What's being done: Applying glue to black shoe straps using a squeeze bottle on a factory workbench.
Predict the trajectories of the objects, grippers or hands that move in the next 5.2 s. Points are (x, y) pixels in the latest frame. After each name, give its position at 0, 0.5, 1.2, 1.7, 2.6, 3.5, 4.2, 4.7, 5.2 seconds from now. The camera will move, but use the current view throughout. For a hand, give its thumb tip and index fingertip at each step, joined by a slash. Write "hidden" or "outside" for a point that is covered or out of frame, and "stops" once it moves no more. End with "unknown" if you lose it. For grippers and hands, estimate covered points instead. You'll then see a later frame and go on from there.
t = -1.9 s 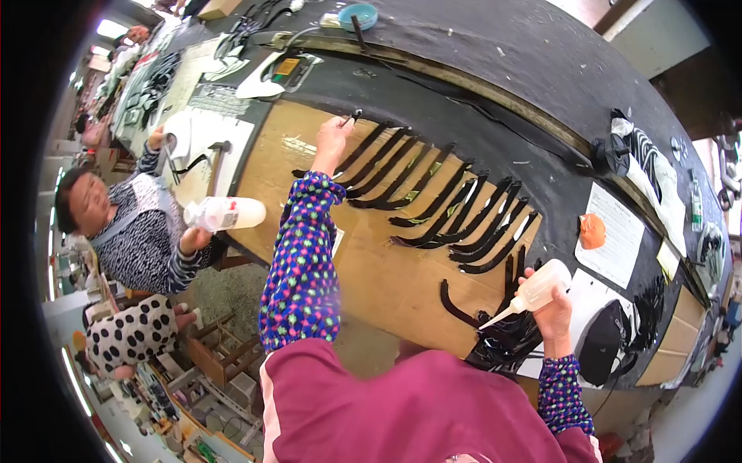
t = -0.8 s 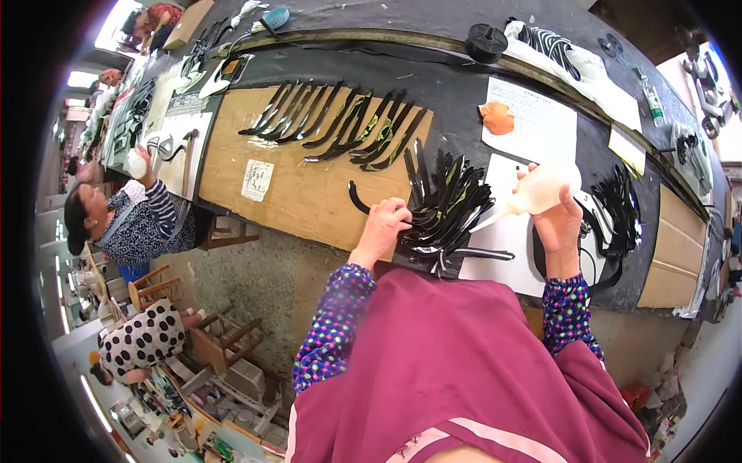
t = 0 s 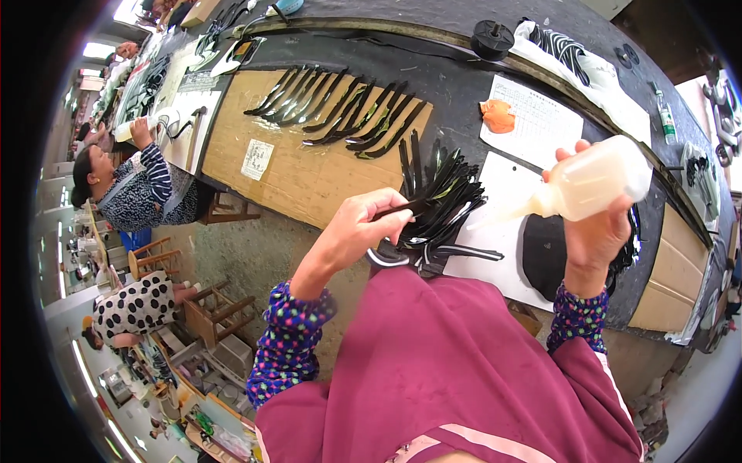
translucent glue squeeze bottle: (594, 181) (627, 211) (624, 219) (624, 213) (622, 213) (618, 221) (615, 215) stops
black shoe strap: (391, 212) (419, 247) (414, 252) (420, 254) (420, 248) (417, 244) (421, 256) stops
left hand: (402, 215)/(401, 219) (438, 257)/(444, 250) (438, 267)/(446, 259) (441, 270)/(450, 261) (439, 262)/(448, 254) (430, 255)/(438, 247) (437, 270)/(446, 260) stops
right hand: (627, 200)/(593, 143) (665, 253)/(631, 156) (659, 260)/(629, 161) (663, 259)/(630, 158) (658, 255)/(625, 157) (654, 261)/(622, 166) (650, 254)/(617, 164) (644, 251)/(613, 162) (646, 249)/(618, 164)

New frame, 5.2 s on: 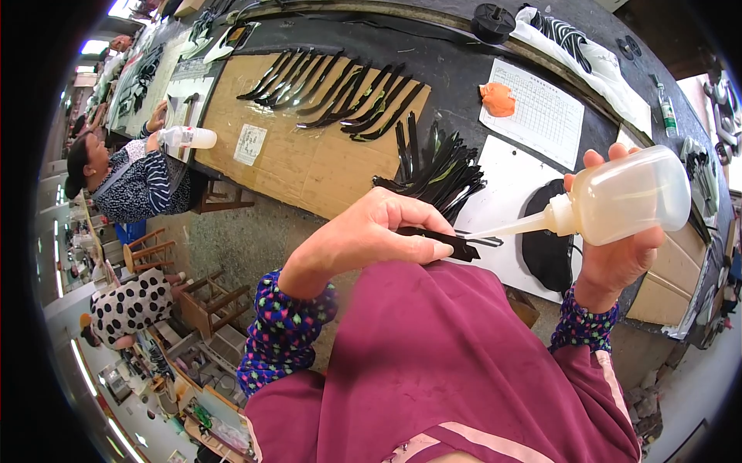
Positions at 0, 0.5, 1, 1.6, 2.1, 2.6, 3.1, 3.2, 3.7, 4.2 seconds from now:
translucent glue squeeze bottle: (624, 197) (618, 196) (617, 199) (617, 202) (622, 201) (614, 203) (582, 185) (577, 171) (489, 107) (505, 103)
black shoe strap: (424, 235) (425, 234) (423, 230) (419, 228) (416, 226) (413, 230) (299, 183) (267, 170) (242, 95) (252, 80)
left hand: (441, 254)/(448, 245) (442, 254)/(450, 245) (440, 249)/(448, 241) (435, 245)/(442, 237) (430, 244)/(438, 235) (426, 247)/(437, 239) (311, 182)/(317, 184) (273, 160)/(278, 167) (254, 73)/(251, 74) (280, 64)/(278, 62)
right hand: (660, 234)/(626, 147) (656, 235)/(621, 145) (655, 235)/(618, 146) (653, 240)/(619, 149) (658, 241)/(622, 148) (648, 242)/(614, 150) (614, 205)/(589, 147) (606, 187)/(582, 140) (503, 96)/(505, 91) (518, 94)/(520, 92)

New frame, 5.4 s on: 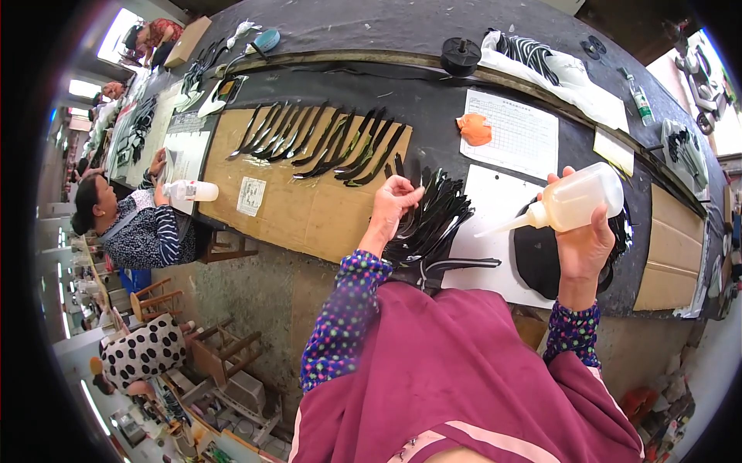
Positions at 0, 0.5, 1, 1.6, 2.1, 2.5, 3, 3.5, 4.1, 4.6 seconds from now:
translucent glue squeeze bottle: (579, 198) (604, 206) (608, 226) (602, 225) (602, 230) (600, 228) (600, 225) (601, 226) (596, 229) (591, 225)
black shoe strap: (412, 199) (415, 253) (416, 283) (412, 288) (409, 297) (410, 300) (412, 291) (410, 287) (404, 283) (409, 296)
left hand: (419, 192)/(408, 189) (432, 236)/(438, 241) (436, 275)/(443, 266) (441, 276)/(449, 270) (437, 281)/(447, 277) (439, 285)/(449, 281) (439, 282)/(448, 277) (434, 277)/(444, 273) (425, 271)/(435, 265) (433, 287)/(442, 285)
right hand: (607, 207)/(580, 170) (640, 232)/(607, 163) (636, 264)/(614, 173) (630, 266)/(607, 173) (631, 269)/(607, 176) (632, 268)/(605, 172) (629, 264)/(602, 171) (631, 265)/(603, 172) (628, 265)/(601, 176) (625, 263)/(594, 169)

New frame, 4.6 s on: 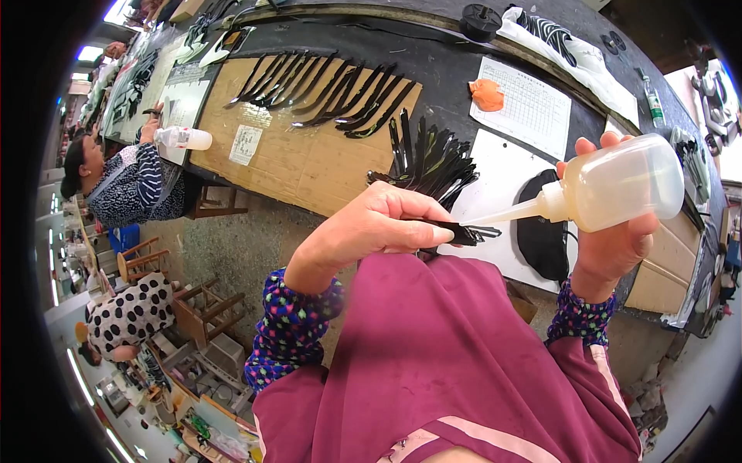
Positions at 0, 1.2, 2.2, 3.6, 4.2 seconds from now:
translucent glue squeeze bottle: (618, 184) (614, 191) (528, 117) (625, 215) (635, 177)
black shoe strap: (427, 223) (416, 215) (198, 101) (251, 73) (251, 73)
black shoe strap: hidden hidden hidden (449, 226) (440, 186)
left hand: (442, 235)/(451, 235) (429, 223)/(439, 224) (231, 91)/(227, 93) (476, 231)/(476, 224) (464, 166)/(463, 164)
right hand: (656, 223)/(620, 133) (650, 227)/(618, 142) (549, 111)/(541, 98) (653, 233)/(633, 191) (665, 196)/(639, 149)

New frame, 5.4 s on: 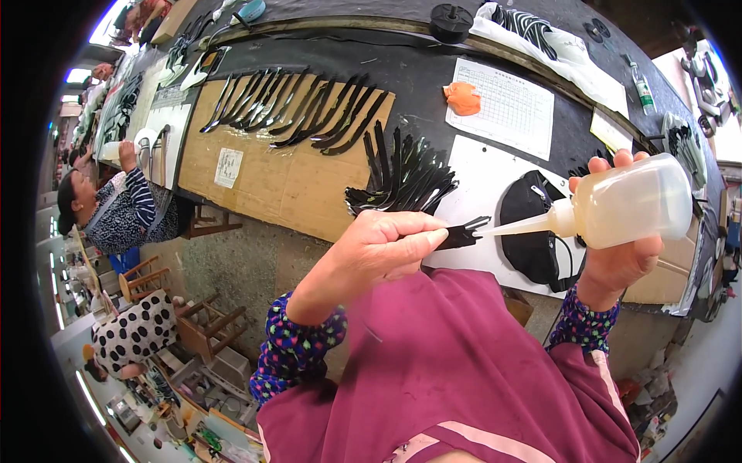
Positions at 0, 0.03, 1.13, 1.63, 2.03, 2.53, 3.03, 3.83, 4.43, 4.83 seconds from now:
translucent glue squeeze bottle: (627, 203) (626, 202) (623, 202) (623, 204) (624, 207) (620, 210) (615, 212) (521, 179) (428, 114) (431, 120)
black shoe strap: (423, 240) (423, 240) (426, 249) (424, 245) (421, 242) (418, 240) (406, 246) (317, 241) (204, 134) (231, 111)
left hand: (437, 233)/(451, 235) (437, 233)/(451, 236) (436, 244)/(452, 246) (433, 240)/(444, 244) (428, 237)/(441, 245) (422, 235)/(436, 240) (411, 240)/(427, 243) (314, 231)/(337, 235) (219, 107)/(219, 110) (247, 88)/(243, 91)
right hand: (657, 239)/(632, 149) (656, 239)/(631, 148) (656, 245)/(624, 145) (657, 248)/(628, 149) (655, 250)/(628, 153) (651, 253)/(626, 155) (646, 259)/(620, 155) (549, 217)/(530, 122) (434, 106)/(446, 89) (433, 111)/(452, 102)

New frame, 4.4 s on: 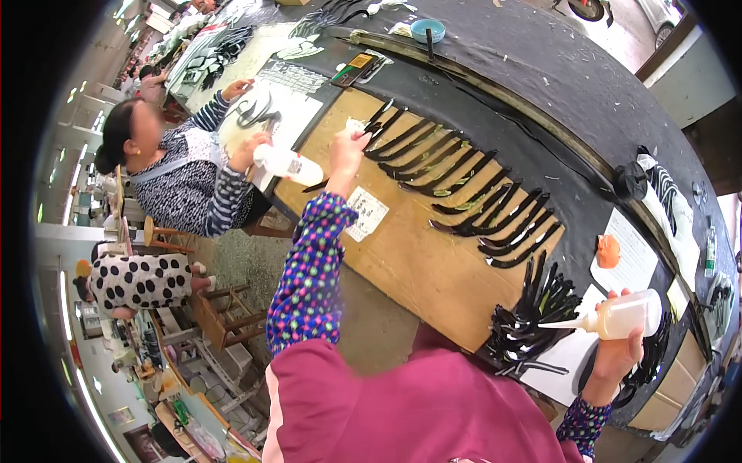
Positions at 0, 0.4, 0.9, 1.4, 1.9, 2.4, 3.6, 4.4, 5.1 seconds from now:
translucent glue squeeze bottle: (626, 316) (620, 313) (659, 354) (664, 401) (671, 400) (672, 387) (675, 387) (670, 415) (671, 413)
black shoe strap: (345, 160) (377, 142) (392, 139) stops
black shoe strap: (538, 366) (538, 366) (538, 366) (537, 360) (547, 338) hidden (578, 340) stops
black shoe strap: hidden hidden hidden hidden hidden (556, 330) (603, 362) (581, 428) (584, 426)
left hand: (373, 135)/(371, 138) (402, 123)/(396, 123) (498, 214)/(494, 206) (545, 367)/(550, 361) (562, 328)/(559, 322) (565, 324)/(564, 317) (610, 357)/(612, 350) (582, 431)/(585, 423) (585, 427)/(588, 422)
right hand: (643, 330)/(637, 292) (635, 323)/(630, 295) (671, 372)/(667, 334) (670, 420)/(675, 381) (677, 420)/(685, 379) (681, 404)/(684, 364) (683, 404)/(686, 370) (671, 441)/(688, 382) (671, 439)/(688, 380)

